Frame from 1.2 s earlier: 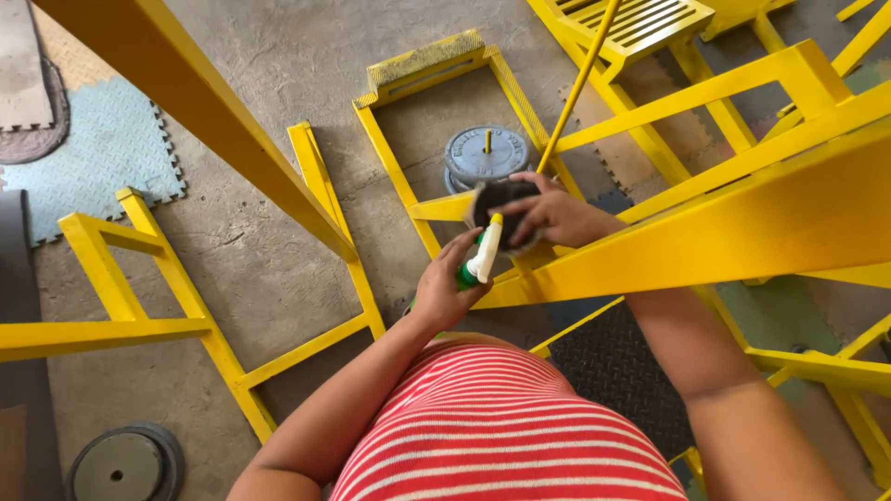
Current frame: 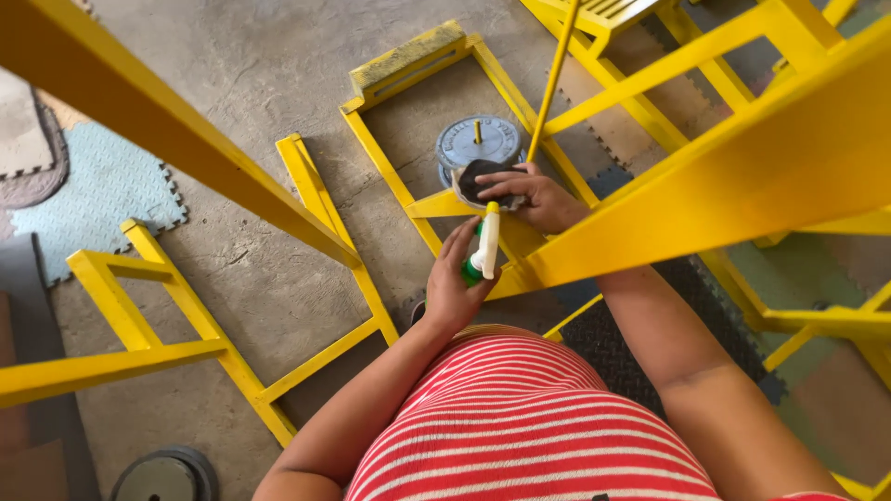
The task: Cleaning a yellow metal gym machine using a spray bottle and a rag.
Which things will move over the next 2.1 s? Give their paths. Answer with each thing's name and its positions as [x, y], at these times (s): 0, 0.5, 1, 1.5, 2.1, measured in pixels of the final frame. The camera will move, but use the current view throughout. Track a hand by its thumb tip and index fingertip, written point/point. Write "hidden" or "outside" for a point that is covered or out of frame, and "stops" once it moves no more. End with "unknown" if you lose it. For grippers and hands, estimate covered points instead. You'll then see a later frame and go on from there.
green spray bottle with white nozzle: [482, 252] [511, 269] [532, 291] [532, 307] [521, 304]
gray and black rag: [486, 184] [539, 218] [702, 244] [662, 259] [633, 262]
left hand: [497, 276]/[479, 220] [522, 292]/[513, 232] [554, 309]/[539, 241] [550, 328]/[540, 259] [539, 327]/[529, 263]
right hand: [505, 213]/[487, 204] [573, 251]/[559, 244] [664, 261]/[683, 223] [599, 296]/[665, 254] [587, 294]/[652, 254]

